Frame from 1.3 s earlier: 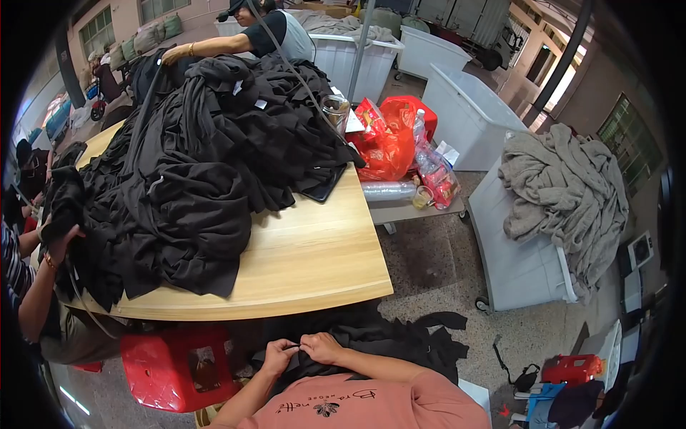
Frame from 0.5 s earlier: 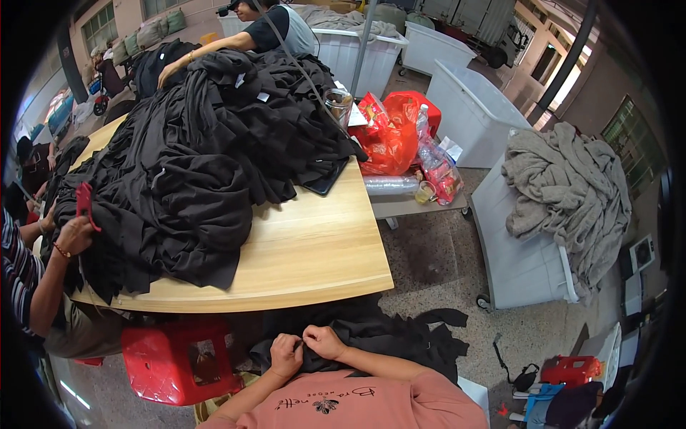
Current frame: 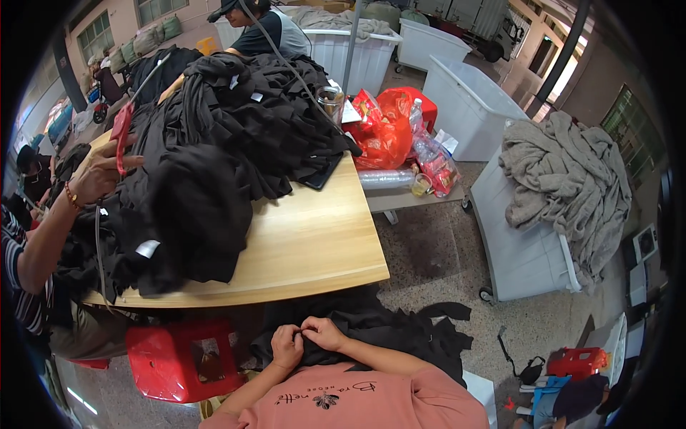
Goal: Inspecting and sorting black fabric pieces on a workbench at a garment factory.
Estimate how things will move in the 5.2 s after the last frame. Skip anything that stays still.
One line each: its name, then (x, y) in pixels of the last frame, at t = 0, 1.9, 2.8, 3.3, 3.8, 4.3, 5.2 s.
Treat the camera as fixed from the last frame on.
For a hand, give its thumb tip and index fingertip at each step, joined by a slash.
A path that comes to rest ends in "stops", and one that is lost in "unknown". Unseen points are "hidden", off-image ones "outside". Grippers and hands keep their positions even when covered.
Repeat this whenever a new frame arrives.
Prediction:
black garment: (311, 345) (451, 382) (426, 346) hidden hidden hidden hidden
black garment: hidden (362, 303) (330, 305) (330, 329) (304, 320) (284, 338) (329, 321)
left hand: (301, 334)/(298, 330) (448, 395)/(460, 388) (297, 324)/(302, 306) (310, 338)/(305, 310) (237, 325)/(230, 318) (258, 353)/(255, 348) (301, 315)/(301, 312)
right hand: (304, 331)/(302, 330) (420, 371)/(420, 365) (345, 332)/(343, 295) (398, 367)/(397, 356) (444, 328)/(444, 311) (373, 319)/(370, 309) (304, 325)/(307, 324)

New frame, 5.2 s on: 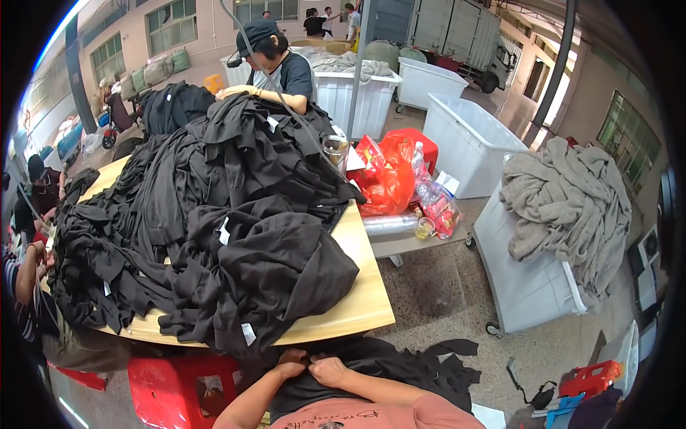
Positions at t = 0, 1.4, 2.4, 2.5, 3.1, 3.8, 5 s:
black garment: (338, 370) (340, 381) (319, 371) (317, 371) (313, 377) (311, 381) (295, 386)
left hand: (309, 362)/(308, 360) (312, 366)/(315, 362) (314, 369)/(317, 367) (314, 369)/(317, 368) (315, 373)/(315, 372) (312, 371)/(311, 369) (297, 379)/(299, 376)
right hand: (312, 372)/(315, 370) (318, 378)/(318, 376) (317, 374)/(316, 372) (318, 374)/(316, 373) (320, 374)/(321, 370) (321, 368)/(321, 366) (327, 370)/(326, 365)

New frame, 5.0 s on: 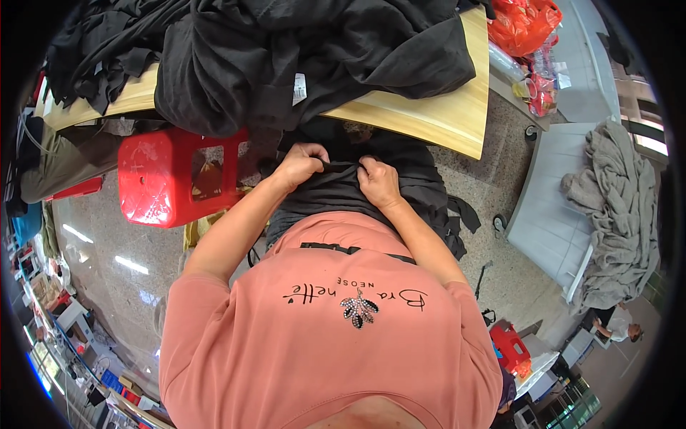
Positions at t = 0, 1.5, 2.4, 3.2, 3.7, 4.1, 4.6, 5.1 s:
black garment: (341, 188) (338, 193) (334, 194) (331, 188) (327, 188) (342, 185) (365, 173) (365, 171)
left hand: (323, 168)/(326, 165) (327, 169)/(327, 165) (325, 165)/(328, 163) (303, 165)/(303, 157) (298, 161)/(298, 159) (306, 158)/(306, 155) (301, 157)/(301, 154) (304, 164)/(301, 161)
right hand: (362, 169)/(362, 162) (336, 172)/(332, 168) (337, 168)/(342, 170) (345, 170)/(351, 171) (350, 168)/(354, 170) (320, 181)/(322, 177) (316, 175)/(316, 171) (310, 187)/(308, 181)

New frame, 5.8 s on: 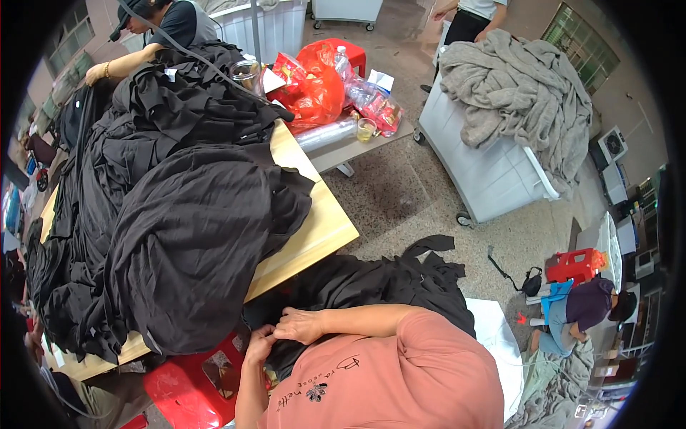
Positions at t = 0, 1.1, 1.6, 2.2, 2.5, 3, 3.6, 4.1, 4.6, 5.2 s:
black garment: (305, 311) (307, 310) (298, 315) (300, 318) (302, 318) (300, 325) (332, 302) (469, 335) hidden hidden
bundle of black garments: (198, 241) (198, 241) (198, 241) (198, 241) (198, 241) (198, 241) (198, 241) (198, 241) (223, 245) (345, 229)
left hand: (279, 335)/(280, 334) (277, 332)/(281, 328) (284, 338)/(285, 333) (285, 331)/(283, 329) (287, 332)/(285, 329) (278, 328)/(278, 326) (322, 327)/(319, 319) (446, 329)/(451, 313) (152, 226)/(137, 233) (361, 301)/(344, 272)
right hand: (289, 338)/(284, 337) (282, 336)/(279, 335) (290, 336)/(286, 333) (290, 331)/(286, 325) (293, 332)/(290, 330) (286, 325)/(287, 322) (294, 342)/(284, 337) (424, 367)/(420, 367) (294, 321)/(292, 306) (416, 267)/(403, 261)

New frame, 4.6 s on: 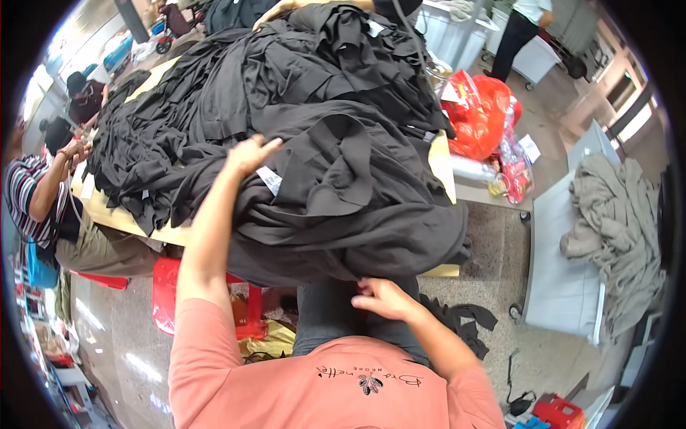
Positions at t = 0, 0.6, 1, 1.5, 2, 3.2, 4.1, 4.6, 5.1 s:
bundle of black garments: (343, 204) (451, 259) (374, 310) (398, 264) stops
black garment: hidden hidden hidden (350, 278) (381, 255) (357, 250) (354, 244) (357, 245) (363, 247)
left hand: (281, 143)/(259, 138) (425, 326)/(425, 293) (431, 380)/(439, 366) (342, 354)/(353, 344) (290, 217)/(295, 212) (305, 235)/(305, 241) (323, 268)/(331, 257) (337, 270)/(338, 266) (333, 275)/(336, 269)
right hand: (358, 307)/(361, 292) (473, 326)/(467, 314) (389, 281)/(376, 271) (376, 335)/(370, 326) (487, 290)/(478, 266) (407, 221)/(418, 192) (336, 286)/(325, 281) (340, 289)/(339, 289) (344, 289)/(340, 288)

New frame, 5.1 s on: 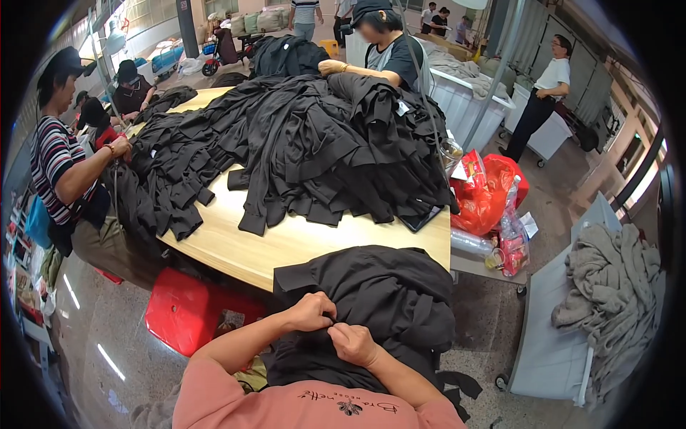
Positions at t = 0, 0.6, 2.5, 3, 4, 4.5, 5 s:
left hand: (328, 322)/(332, 317) (326, 325)/(329, 320) (333, 317)/(335, 313) (335, 320)/(337, 318) (322, 306)/(322, 301) (331, 299)/(329, 297) (332, 304)/(331, 298)
right hand: (336, 334)/(333, 333) (335, 335)/(336, 336) (341, 320)/(342, 319) (348, 318)/(349, 319) (360, 310)/(359, 305) (335, 314)/(331, 308) (333, 318)/(330, 317)

